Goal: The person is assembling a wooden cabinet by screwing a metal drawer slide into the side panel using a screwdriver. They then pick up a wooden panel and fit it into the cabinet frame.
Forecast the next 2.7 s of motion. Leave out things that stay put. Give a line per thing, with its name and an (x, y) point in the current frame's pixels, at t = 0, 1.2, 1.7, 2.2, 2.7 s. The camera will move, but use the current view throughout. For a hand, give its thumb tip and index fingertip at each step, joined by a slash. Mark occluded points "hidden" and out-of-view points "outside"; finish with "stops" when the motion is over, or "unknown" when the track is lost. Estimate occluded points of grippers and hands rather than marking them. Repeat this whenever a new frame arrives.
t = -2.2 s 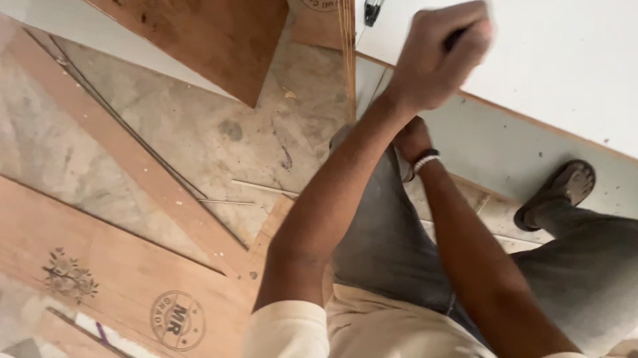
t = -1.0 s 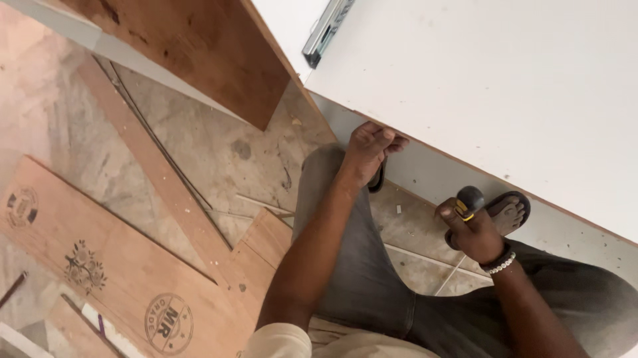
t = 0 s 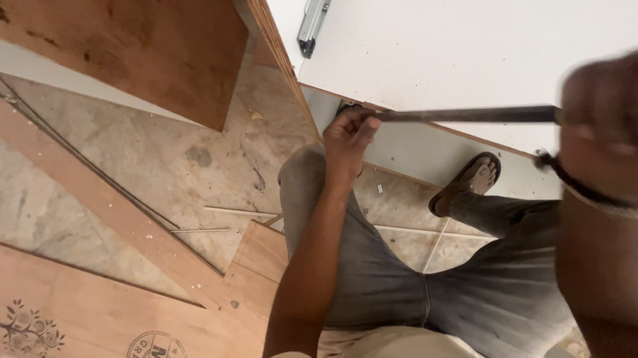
metal file with black and yellow handle: (518, 114) (550, 109) (608, 197) (507, 196) (464, 195)
left hand: (377, 121)/(373, 117) (412, 123)/(414, 122) (432, 138)/(429, 141) outside (583, 158)/(566, 65)
right hand: outside/(637, 127) outside/(627, 93) outside/(637, 259) (471, 189)/(470, 188) (441, 198)/(441, 192)

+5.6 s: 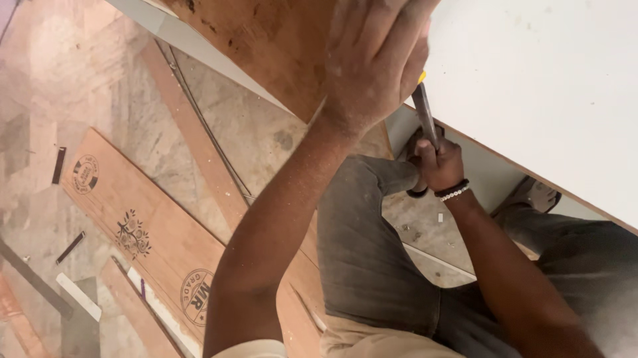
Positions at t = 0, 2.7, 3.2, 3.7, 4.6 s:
metal file with black and yellow handle: (421, 95) hidden (425, 97) (430, 67) (367, 55)
left hand: (430, 21)/outside (470, 126)/(476, 5) unknown
right hand: (419, 138)/(417, 149) (398, 135)/(401, 129) (415, 119)/(414, 130) (416, 111)/(413, 122) (400, 113)/(410, 121)

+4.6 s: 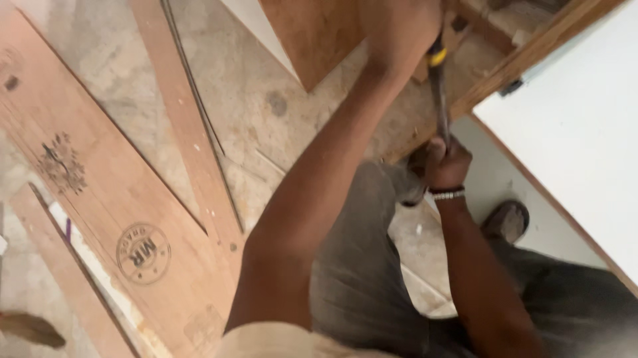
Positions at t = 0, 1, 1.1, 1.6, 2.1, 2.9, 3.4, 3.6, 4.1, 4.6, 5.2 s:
metal file with black and yellow handle: (437, 70) (505, 210) (507, 205) (533, 218) (561, 217) (597, 241) (589, 235) (587, 235) (595, 223) (599, 229) (591, 232)
left hand: outside (460, 102)/(479, 107) (457, 100)/(478, 104) (475, 119)/(487, 120) (500, 137)/(487, 127) (536, 208)/(561, 134) (522, 179)/(534, 141) (522, 176)/(533, 146) (548, 198)/(548, 168) (540, 185)/(548, 167) (568, 215)/(556, 164)
right hand: (440, 138)/(442, 146) (484, 224)/(476, 227) (485, 223)/(476, 226) (494, 221)/(486, 222) (514, 222)/(496, 223) (538, 247)/(508, 248) (538, 242)/(509, 246) (535, 241)/(506, 246) (541, 236)/(509, 243) (545, 239)/(513, 244) (542, 241)/(510, 242)

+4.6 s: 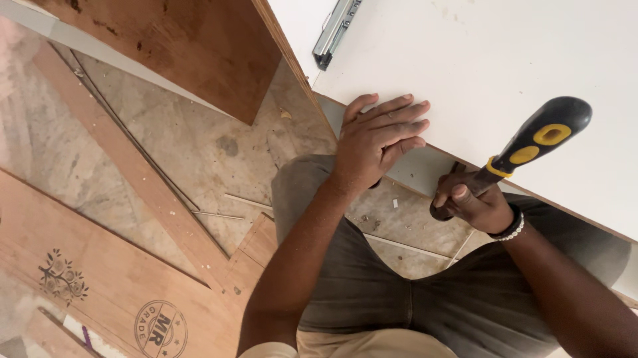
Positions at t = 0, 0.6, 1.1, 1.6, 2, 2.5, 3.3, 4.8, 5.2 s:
metal file with black and yellow handle: (502, 165) (498, 169) (500, 171) (489, 170) (480, 167) (476, 164) (470, 172) (467, 167) (467, 165)
left hand: (424, 146)/(425, 127) (459, 164)/(431, 121) (421, 144)/(423, 128) (371, 132)/(355, 109) (368, 122)/(304, 89) (361, 119)/(301, 82) (322, 82)/(320, 78) (331, 83)/(326, 78) (331, 93)/(312, 79)
right hand: (458, 191)/(440, 203) (457, 193)/(438, 202) (456, 193)/(438, 206) (447, 193)/(432, 204) (441, 192)/(429, 201) (438, 189)/(428, 200) (433, 196)/(424, 200) (431, 189)/(425, 197) (431, 187)/(424, 198)

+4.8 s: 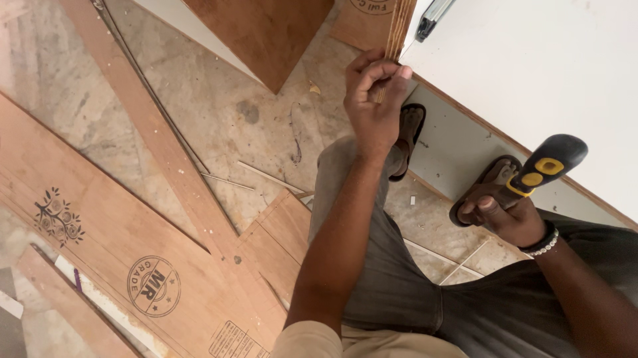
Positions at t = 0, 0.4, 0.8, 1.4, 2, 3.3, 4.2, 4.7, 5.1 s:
left hand: (403, 76)/(398, 71) (403, 88)/(387, 70) (417, 88)/(396, 70) (420, 85)/(398, 71) (429, 84)/(403, 69) (412, 88)/(407, 96) (408, 84)/(398, 66) (408, 75)/(402, 68) (414, 76)/(407, 74)

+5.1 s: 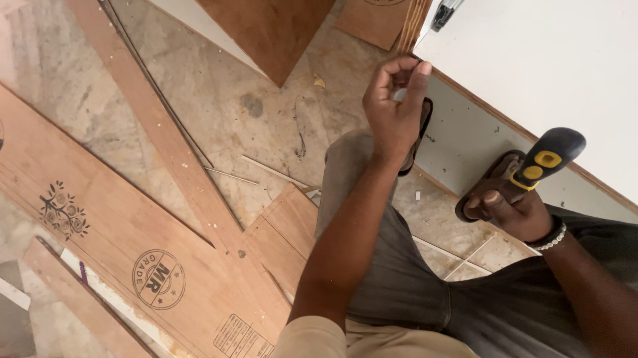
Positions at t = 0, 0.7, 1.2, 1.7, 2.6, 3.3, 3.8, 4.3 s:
metal file with black and yellow handle: (527, 177) (526, 177) (524, 176) (526, 177) (524, 179) (387, 107) (444, 53) (388, 59)
left hand: (426, 68)/(418, 65) (421, 67)/(414, 62) (424, 68)/(421, 66) (418, 71)/(413, 84) (422, 66)/(420, 66) (352, 39)/(368, 53) outside outside
right hand: (486, 195)/(474, 204) (486, 195)/(473, 203) (486, 195)/(474, 202) (488, 197)/(475, 202) (487, 197)/(472, 201) (423, 164)/(416, 169) (431, 104)/(423, 118) (423, 119)/(426, 121)

